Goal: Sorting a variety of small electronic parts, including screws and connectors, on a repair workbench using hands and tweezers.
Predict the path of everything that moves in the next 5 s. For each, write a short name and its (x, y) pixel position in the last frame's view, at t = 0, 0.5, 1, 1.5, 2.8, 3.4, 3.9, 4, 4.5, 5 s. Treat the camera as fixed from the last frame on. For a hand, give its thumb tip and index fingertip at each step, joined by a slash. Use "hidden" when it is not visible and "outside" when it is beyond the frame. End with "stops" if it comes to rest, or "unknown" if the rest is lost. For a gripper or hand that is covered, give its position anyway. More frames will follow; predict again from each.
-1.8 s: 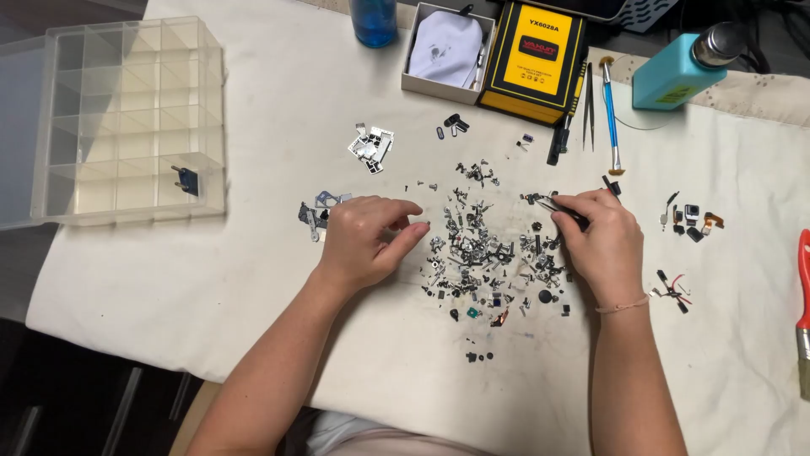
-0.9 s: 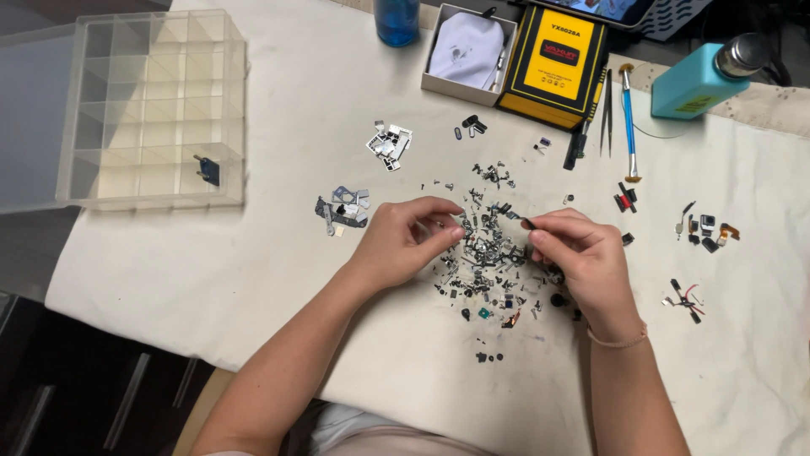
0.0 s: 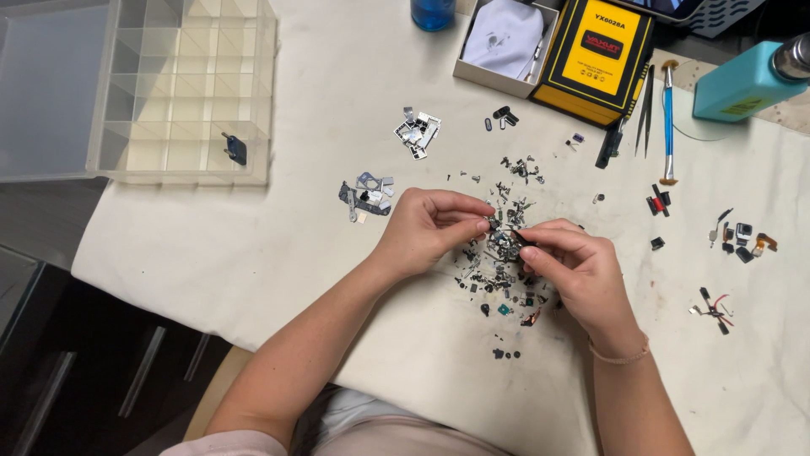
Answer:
curved black tweezers: (523, 239) (515, 240) (513, 242) (587, 233) (567, 242) (550, 247) (521, 250) (522, 250) (529, 247) (760, 247)
small flex cable piece: (500, 228) (497, 226) (499, 232) (487, 214) (515, 238) (506, 239) (503, 235) (502, 236) (509, 234) (739, 218)
left hand: (485, 226)/(493, 208) (484, 224)/(490, 212) (492, 236)/(497, 223) (481, 216)/(482, 211) (502, 231)/(507, 238) (495, 233)/(502, 234) (491, 230)/(499, 230) (492, 231)/(498, 230) (495, 241)/(502, 223) (492, 239)/(496, 219)
right hand: (522, 253)/(518, 234) (523, 245)/(513, 233) (518, 246)/(511, 237) (556, 234)/(561, 221) (531, 239)/(527, 236) (542, 231)/(521, 217) (525, 250)/(511, 239) (525, 249)/(513, 237) (532, 247)/(517, 237) (752, 239)/(748, 235)

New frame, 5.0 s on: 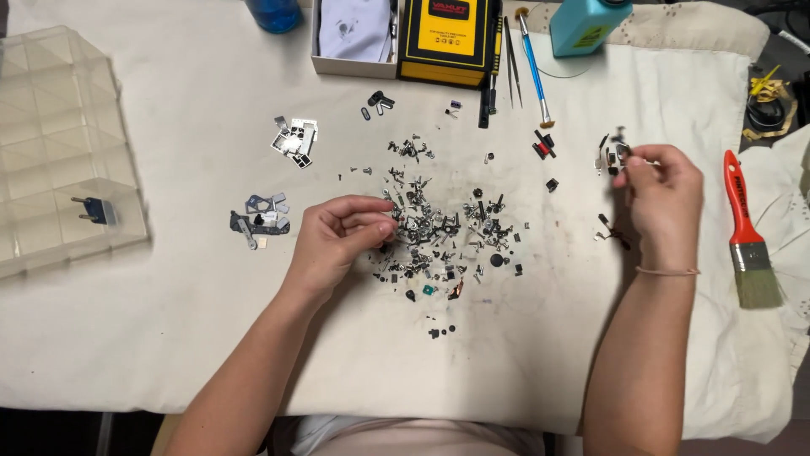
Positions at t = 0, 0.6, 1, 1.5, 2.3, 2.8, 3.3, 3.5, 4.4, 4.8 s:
curved black tweezers: (640, 163) (656, 228) (654, 229) (663, 182) (659, 172) (655, 167) (660, 183) (667, 189) (520, 177) (522, 175)
small flex cable piece: (618, 142) (634, 219) (634, 220) (653, 169) (648, 161) (643, 156) (649, 172) stops
left hand: (392, 228)/(393, 207) (384, 224)/(383, 206) (380, 223)/(379, 204) (380, 223)/(377, 204) (378, 220)/(375, 203) (377, 221)/(375, 202) (380, 220)/(377, 203) (379, 220)/(376, 202) (212, 187)/(282, 180) (213, 189)/(292, 182)
right hand: (632, 158)/(628, 155) (656, 230)/(648, 233) (655, 230)/(646, 232) (665, 181)/(658, 177) (662, 174)/(656, 170) (657, 167)/(653, 164) (663, 185)/(657, 186) (671, 193)/(665, 192) (512, 181)/(512, 162) (512, 175)/(511, 159)

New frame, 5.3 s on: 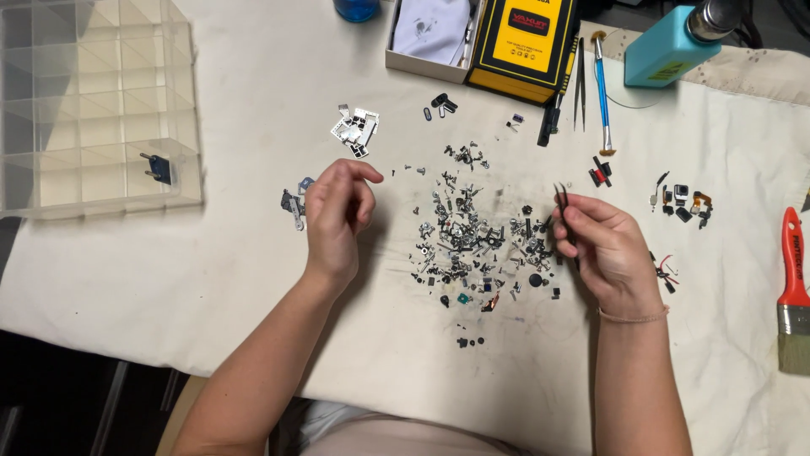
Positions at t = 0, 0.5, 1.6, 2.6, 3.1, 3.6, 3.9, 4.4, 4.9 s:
curved black tweezers: (566, 218) (601, 209) (585, 221) (534, 142) (545, 180) (558, 210) (558, 210) (557, 198) (470, 205)
tiny square metal part: (554, 182) (560, 187) (571, 179) (510, 126) stops
small black and silver bracket: (526, 210) (526, 210) (526, 210) (526, 210) (526, 210) (526, 210) (525, 210) (524, 195) (450, 190)
left hand: (339, 164)/(376, 178) (369, 175)/(384, 193) (353, 169)/(367, 184) (240, 123)/(268, 149) (251, 128)/(275, 146) (254, 130)/(279, 146) (253, 133)/(278, 148) (262, 137)/(288, 153) (436, 215)/(422, 188)
right hand: (563, 211)/(560, 197) (592, 212)/(598, 198) (575, 209)/(581, 196) (535, 152)/(539, 135) (536, 193)/(535, 175) (555, 222)/(549, 212) (551, 221)/(544, 214) (544, 209)/(540, 196) (468, 215)/(466, 194)

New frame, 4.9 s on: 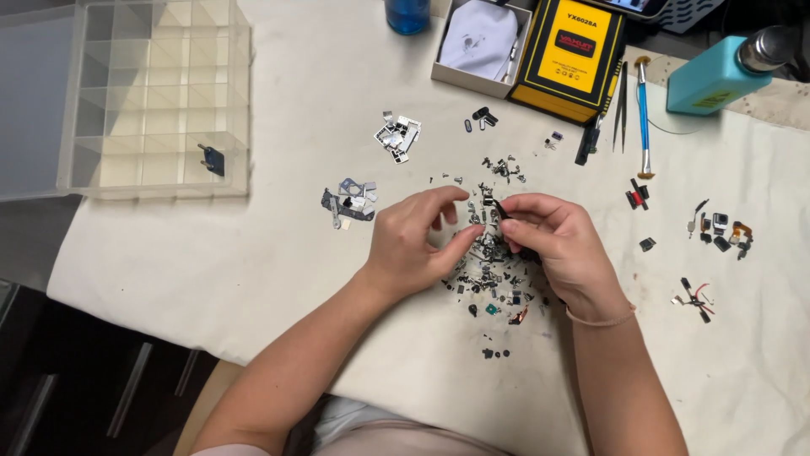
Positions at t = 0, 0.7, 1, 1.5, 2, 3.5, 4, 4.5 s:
curved black tweezers: (505, 217) (503, 250) (500, 255) (455, 217) (396, 199) (520, 209) (515, 212) (559, 174)
small black and silver bracket: (489, 200) (477, 218) (477, 223) (425, 208) (359, 192) stops
thin silver metal strip: hidden hidden hidden hidden hidden (490, 202) (490, 206) (535, 167)
left hand: (476, 223)/(464, 195) (473, 224)/(476, 207) (476, 237)/(471, 201) (229, 122)/(302, 155) (220, 123)/(285, 163) (320, 148)/(346, 176) stops
right hand: (503, 226)/(502, 206) (497, 238)/(483, 232) (494, 245)/(481, 238) (455, 219)/(449, 211) (390, 206)/(386, 194) (506, 211)/(501, 197) (505, 212)/(501, 204) (561, 178)/(563, 168)

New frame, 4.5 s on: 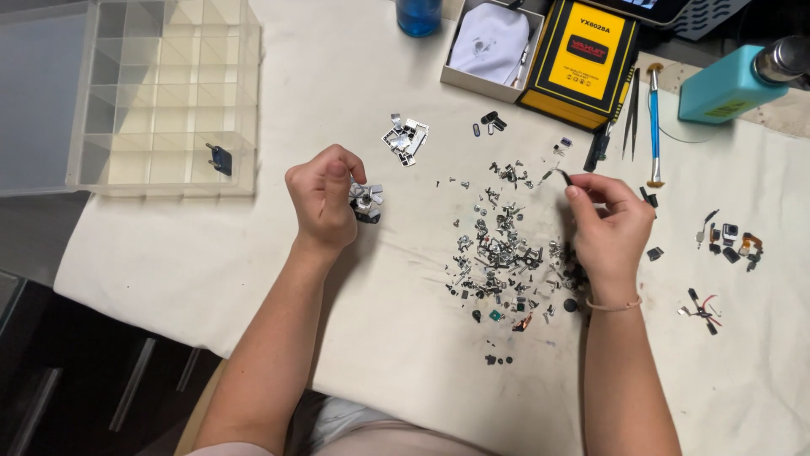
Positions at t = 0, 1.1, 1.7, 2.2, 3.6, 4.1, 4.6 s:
curved black tweezers: (572, 185) (619, 200) (600, 269) (667, 240) (650, 267) (608, 319) (608, 319)
thin silver metal strip: (547, 176) (569, 152) stops
short black strip: hidden (583, 251) (579, 252) (640, 212) (633, 214) stops
left hand: (337, 158)/(362, 185) (333, 163)/(356, 191) (342, 166)/(361, 193) (344, 167)/(363, 195) (345, 172)/(365, 198) stops
right hand: (574, 188)/(576, 178) (610, 198)/(607, 186) (590, 265)/(585, 259) (658, 231)/(657, 226) (639, 263)/(634, 248) (597, 323)/(593, 319) (594, 322)/(595, 322)

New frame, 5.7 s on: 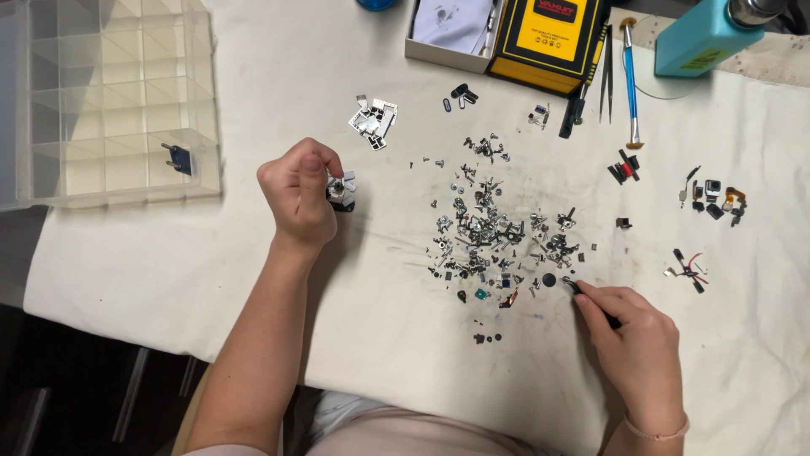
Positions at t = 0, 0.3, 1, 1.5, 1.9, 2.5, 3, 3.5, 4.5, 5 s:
curved black tweezers: (595, 305) (586, 305) (564, 300) (564, 303) (562, 301) (559, 293) (465, 189) (424, 177) (429, 181) (432, 160)
round black disc: (548, 280) (546, 280) (526, 277) (527, 277) (525, 277) (528, 279) (435, 185) (392, 138) (373, 144) (391, 156)
left hand: (308, 154)/(338, 183) (309, 153)/(338, 182) (305, 153)/(335, 182) (304, 151)/(334, 181) (303, 153)/(334, 182) (294, 152)/(329, 181) (227, 131)/(287, 162) (227, 120)/(284, 161) (358, 148)/(364, 144) (378, 145)/(391, 157)
right hand: (584, 302)/(576, 291) (574, 301)/(565, 290) (557, 299)/(554, 297) (548, 301)/(549, 285) (547, 298)/(546, 286) (557, 297)/(554, 289) (464, 195)/(463, 183) (411, 159)/(400, 160) (402, 162)/(399, 150) (400, 152)/(403, 147)

